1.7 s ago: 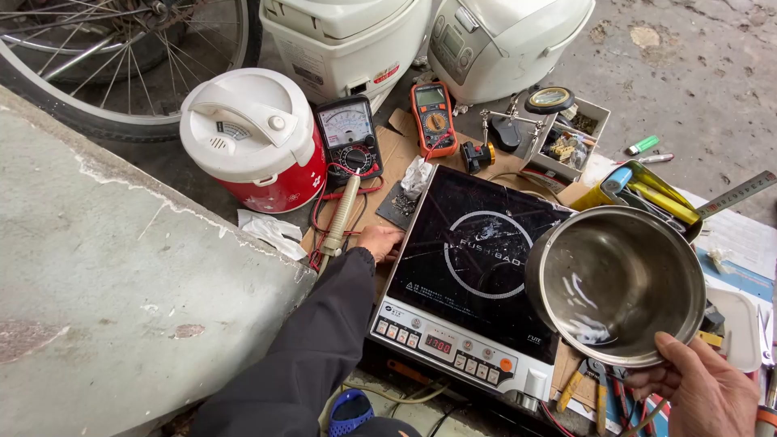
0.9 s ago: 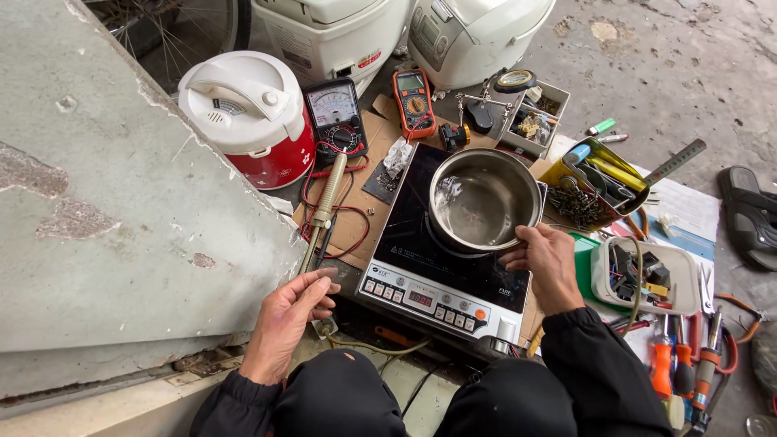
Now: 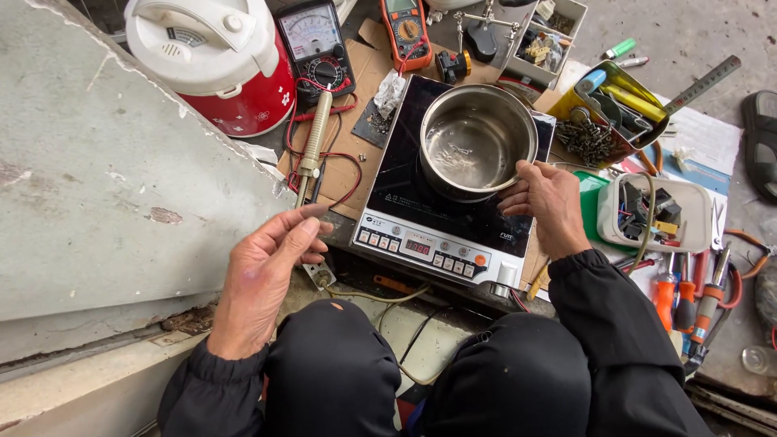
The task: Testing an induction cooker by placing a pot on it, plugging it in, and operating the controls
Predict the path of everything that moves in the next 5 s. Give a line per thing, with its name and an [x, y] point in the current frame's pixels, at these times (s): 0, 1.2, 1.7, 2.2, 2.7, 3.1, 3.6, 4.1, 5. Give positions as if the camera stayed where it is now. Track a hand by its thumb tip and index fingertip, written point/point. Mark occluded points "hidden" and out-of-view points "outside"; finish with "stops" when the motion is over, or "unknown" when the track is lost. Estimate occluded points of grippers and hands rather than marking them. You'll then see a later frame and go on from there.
left hand: [313, 225]/[323, 208] [425, 299]/[427, 292] [410, 278]/[401, 264] [415, 279]/[408, 264] stops
right hand: [525, 165]/[531, 167] [517, 306]/[504, 305] [512, 305]/[510, 299] [511, 301]/[507, 294] stops

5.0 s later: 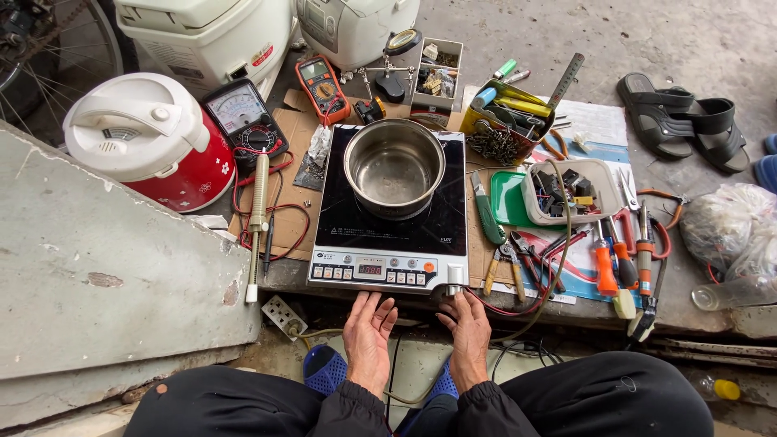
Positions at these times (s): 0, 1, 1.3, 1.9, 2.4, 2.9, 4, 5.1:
right hand: [461, 297]/[458, 290] [460, 297]/[458, 290] [459, 296]/[458, 290] [459, 296]/[457, 290] [458, 297]/[449, 292] [451, 294]/[461, 294] [466, 297]/[446, 296] [430, 310]/[425, 303]

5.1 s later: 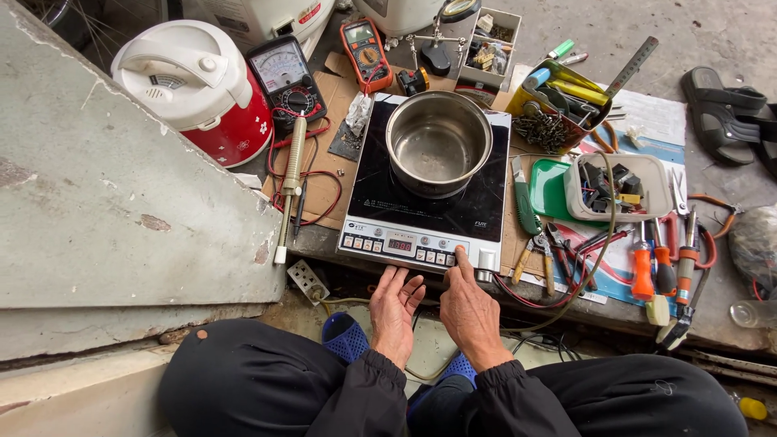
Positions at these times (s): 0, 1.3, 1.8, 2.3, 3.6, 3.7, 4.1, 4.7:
olive power plug with cord: [316, 293] [316, 293] [316, 296] [333, 295] [349, 297] [348, 296] [357, 301] [349, 297]
left hand: [402, 271]/[396, 260] [232, 281]/[247, 226] [291, 319]/[286, 313] [327, 279]/[304, 268] [314, 275]/[302, 290] [313, 276]/[306, 284] [307, 278]/[312, 279] [287, 264]/[304, 256]
right hand: [455, 293]/[450, 285] [361, 305]/[361, 301] [330, 310]/[336, 313] [350, 323]/[351, 324] [364, 329]/[368, 331] [366, 330]/[369, 331] [365, 320]/[371, 311] [356, 313]/[349, 308]

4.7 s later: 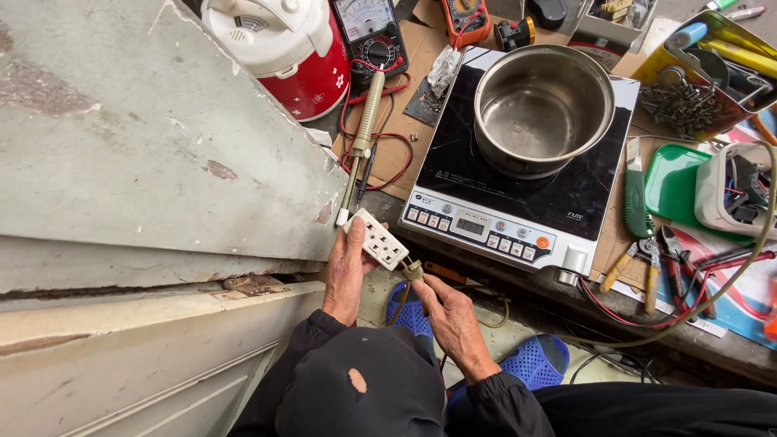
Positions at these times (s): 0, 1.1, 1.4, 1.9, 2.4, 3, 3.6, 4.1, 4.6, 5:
white power strip: [376, 239] [389, 249] [393, 245] [390, 254] [385, 262] [388, 256] [374, 244] stops
olive power plug with cord: [413, 269] [409, 274] [413, 269] [407, 278] [403, 282] [400, 275] [387, 261] [385, 249] stops
left hand: [356, 227]/[372, 220] [377, 241]/[387, 236] [385, 234]/[389, 227] [385, 251]/[388, 239] [379, 260]/[385, 247] [385, 246]/[385, 251] [368, 251]/[361, 250] [365, 291]/[385, 253] [478, 278]/[502, 285] [478, 278]/[493, 289]
right hand: [417, 286]/[411, 281] [417, 292]/[414, 287] [420, 284]/[414, 280] [415, 291]/[412, 302] [410, 294]/[414, 313] [404, 289]/[413, 303] [407, 293]/[405, 270] [461, 307]/[460, 279] [512, 309]/[502, 300] [508, 302]/[495, 296]

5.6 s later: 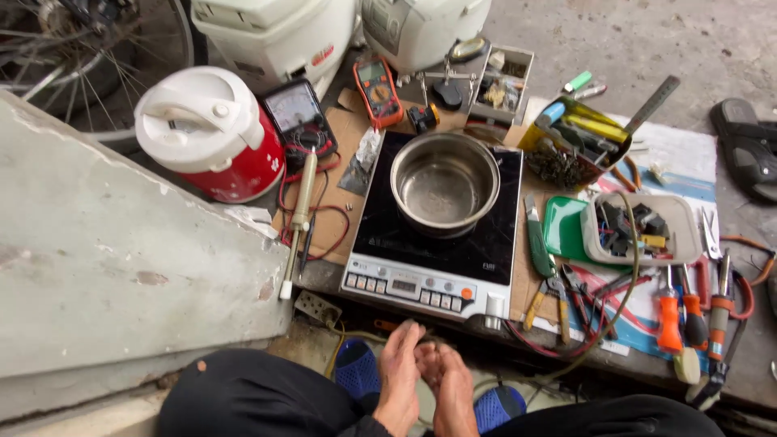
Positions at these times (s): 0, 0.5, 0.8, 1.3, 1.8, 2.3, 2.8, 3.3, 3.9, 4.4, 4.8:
left hand: [413, 332]/[415, 323] [434, 325]/[439, 321] [438, 326]/[441, 317] [438, 325]/[442, 318] [438, 323]/[444, 319] [433, 319]/[445, 318] [433, 317]/[445, 322] [434, 317]/[446, 320] [431, 315]/[435, 315] [434, 314]/[437, 313] [434, 316]/[443, 316]
right hand: [447, 352]/[432, 352] [493, 358]/[482, 350] [519, 344]/[513, 336] [512, 338]/[511, 330] [480, 358]/[489, 340] [444, 357]/[442, 339] [445, 351]/[443, 338] [445, 358]/[445, 342] [506, 326]/[497, 325] [500, 322]/[501, 324] [506, 329]/[495, 326]

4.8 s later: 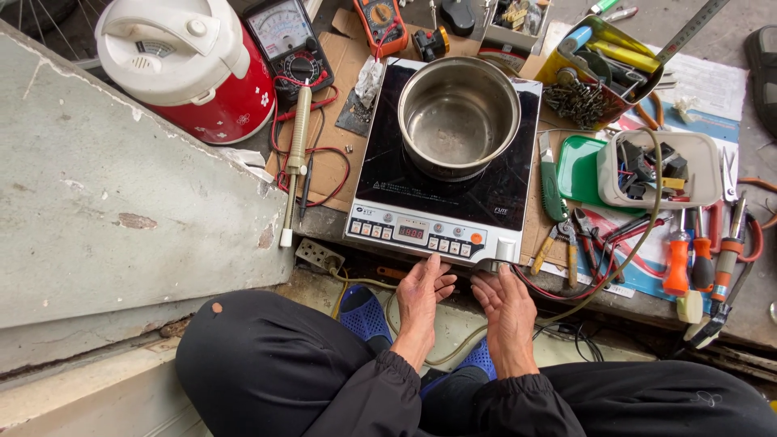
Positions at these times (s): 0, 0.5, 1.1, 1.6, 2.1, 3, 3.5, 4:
right hand: [508, 270]/[495, 268] [454, 297]/[448, 296] [449, 299]/[441, 297] stops

